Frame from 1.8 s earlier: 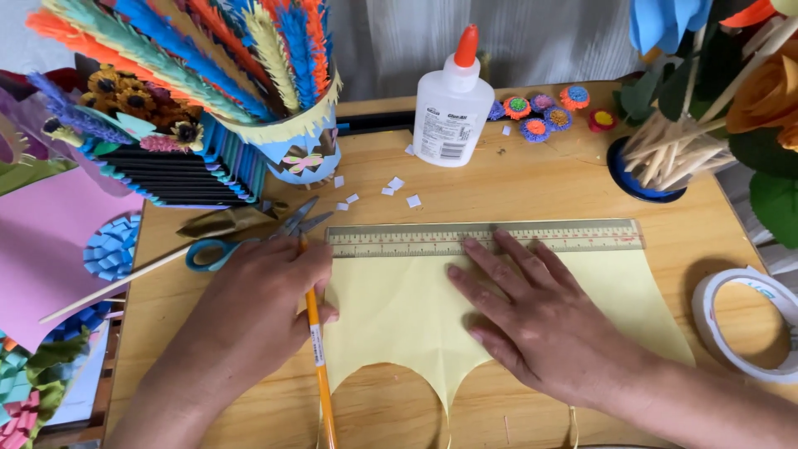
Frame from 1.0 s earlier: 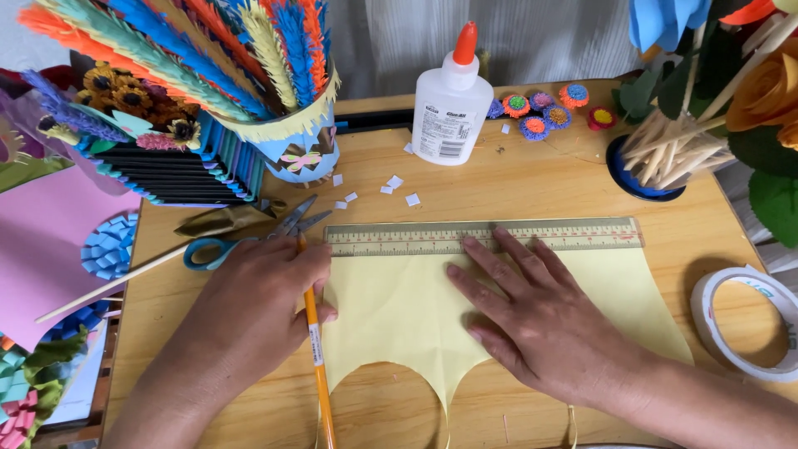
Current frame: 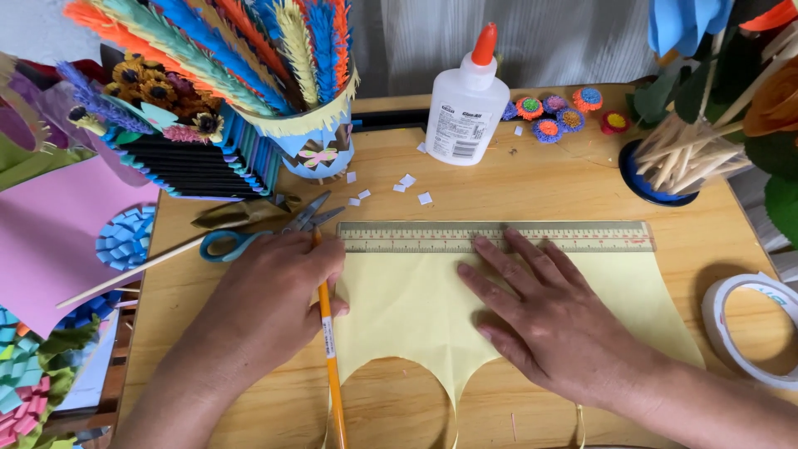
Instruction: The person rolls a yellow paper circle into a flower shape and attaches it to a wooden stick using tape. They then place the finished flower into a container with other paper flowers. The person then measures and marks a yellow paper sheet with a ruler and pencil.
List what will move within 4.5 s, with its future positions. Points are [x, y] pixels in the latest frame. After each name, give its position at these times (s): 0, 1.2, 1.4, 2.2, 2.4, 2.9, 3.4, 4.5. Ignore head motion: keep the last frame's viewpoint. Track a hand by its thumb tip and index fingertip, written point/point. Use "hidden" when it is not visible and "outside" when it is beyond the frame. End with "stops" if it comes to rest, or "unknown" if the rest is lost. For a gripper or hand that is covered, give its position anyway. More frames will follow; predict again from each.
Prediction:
orange pencil with eraser: [329, 342] [336, 343] [336, 341] [250, 269] [403, 253] [605, 283] [611, 298] [594, 275]
metal ruler: [495, 237] [486, 235] [488, 236] [486, 238] [483, 241] [482, 240] [475, 240] [483, 240]
left hand: [341, 315]/[325, 281] [345, 293]/[329, 282] [343, 292]/[327, 282] [400, 237]/[401, 242] [529, 286]/[501, 278] [624, 283]/[634, 270] [634, 289]/[632, 274] [606, 273]/[590, 270]
right hand: [483, 330]/[462, 269] [506, 231]/[473, 230] [502, 234]/[478, 234] [505, 228]/[471, 234] [508, 235]/[486, 245] [509, 239]/[473, 243] [498, 241]/[471, 241] [507, 236]/[479, 246]

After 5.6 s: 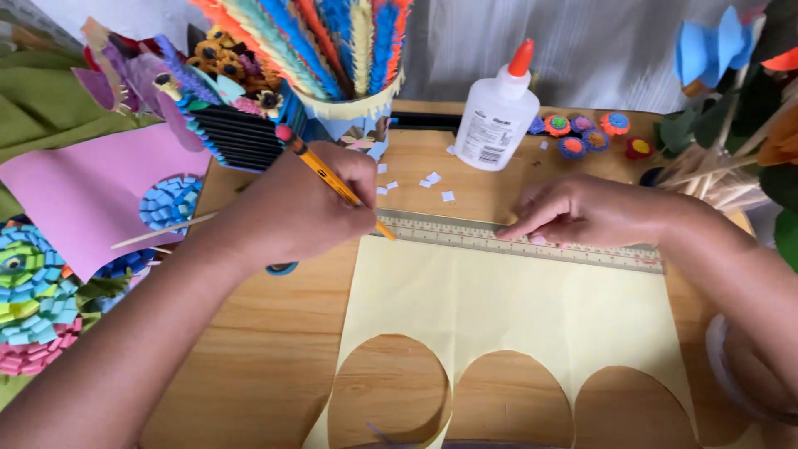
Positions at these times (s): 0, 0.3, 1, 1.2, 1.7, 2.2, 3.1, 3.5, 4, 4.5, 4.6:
orange pencil with eraser: [334, 182] [304, 175] [264, 192] [336, 236] [362, 253] [365, 256] [312, 292] [309, 298] [309, 297] [302, 299] [301, 300]
metal ruler: [512, 241] [511, 239] [510, 238] [512, 237] [519, 238] [514, 261] [515, 281] stops
left hand: [368, 217]/[365, 224] [330, 212]/[335, 219] [343, 183]/[353, 187] [376, 230]/[381, 219] [387, 294]/[385, 241] [383, 301]/[387, 244] [334, 289]/[346, 273] [347, 320]/[358, 268] [348, 321]/[361, 258] [369, 330]/[358, 256] [368, 331]/[358, 257]
right hand: [532, 242]/[498, 242] [533, 244]/[497, 241] [536, 238]/[498, 240] [538, 239]/[495, 239] [535, 337]/[519, 257] [532, 347]/[515, 287] [537, 358]/[519, 310] stops

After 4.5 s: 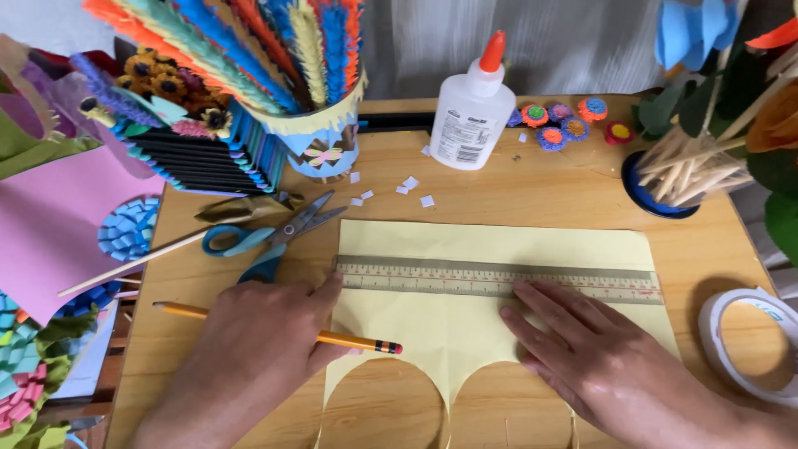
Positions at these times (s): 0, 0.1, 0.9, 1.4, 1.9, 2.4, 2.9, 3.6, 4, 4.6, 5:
right hand: [527, 361]/[506, 313] [527, 362]/[506, 312] [526, 363]/[506, 310] [528, 365]/[511, 303] [528, 363]/[515, 300] [527, 363]/[520, 298] stops

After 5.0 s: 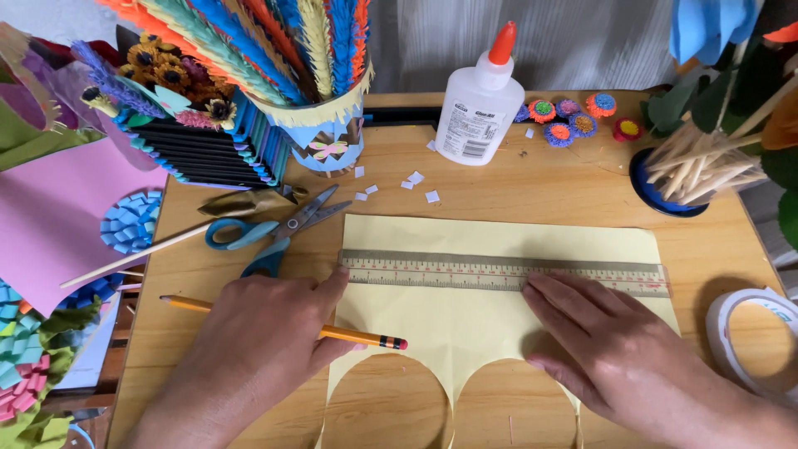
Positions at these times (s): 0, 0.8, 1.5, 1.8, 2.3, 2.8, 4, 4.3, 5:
orange pencil with eraser: [284, 322] [282, 307] [502, 275] [619, 283] [644, 289] [643, 293] [313, 243] [250, 238] [205, 269]
left hand: [358, 347]/[338, 273] [319, 318]/[316, 311] [579, 312]/[468, 327] [662, 309]/[653, 310] [666, 299]/[663, 298] [665, 298]/[661, 299] [362, 269]/[346, 275] [298, 267]/[289, 278] [281, 263]/[305, 244]
right hand: [531, 361]/[528, 293] [553, 272]/[510, 282] [545, 270]/[529, 285] [549, 279]/[489, 207] [547, 246]/[482, 206] [558, 252]/[492, 241] [546, 269]/[498, 274] [545, 268]/[498, 276] [544, 275]/[499, 274]

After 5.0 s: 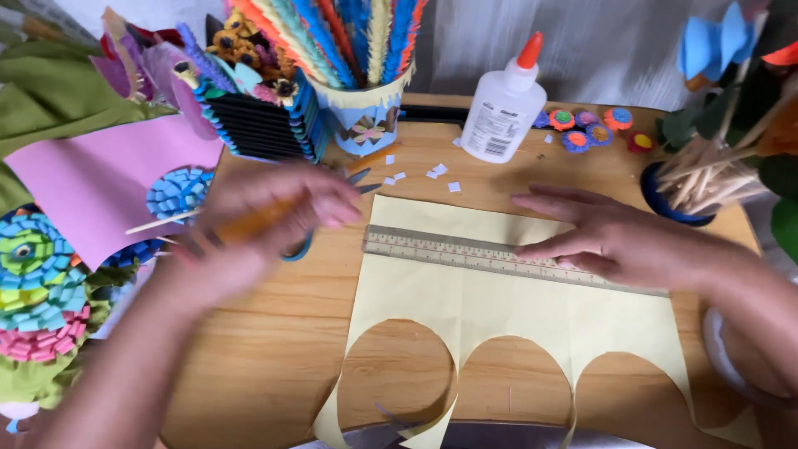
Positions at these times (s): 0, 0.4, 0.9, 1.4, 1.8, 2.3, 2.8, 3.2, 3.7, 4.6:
orange pencil with eraser: [274, 210] [371, 260] [371, 271] [342, 240] [341, 262] [295, 294] [292, 287] [305, 259] [305, 273] [303, 275]
metal ruler: [514, 259] [518, 259] [517, 300] [514, 303] [511, 301] [513, 304] [514, 300] [520, 266] stops
yellow paper sheet with circular cutouts: [514, 288] [514, 288] [514, 288] [514, 288] [514, 288] [514, 288] [515, 292] [521, 264] stops
left hand: [337, 212]/[355, 202] [394, 327]/[390, 265] [393, 329]/[385, 279] [357, 258]/[359, 252] [366, 289]/[361, 249] [323, 295]/[340, 299] [363, 287]/[343, 295] [378, 270]/[357, 266] [373, 269]/[351, 278] [393, 287]/[360, 267]
right hand: [560, 266]/[517, 259] [535, 345]/[517, 266] [537, 372]/[513, 325] [514, 420]/[510, 326] [516, 419]/[512, 323] [514, 418]/[511, 324] [517, 412]/[511, 320] [524, 374]/[518, 286] stops

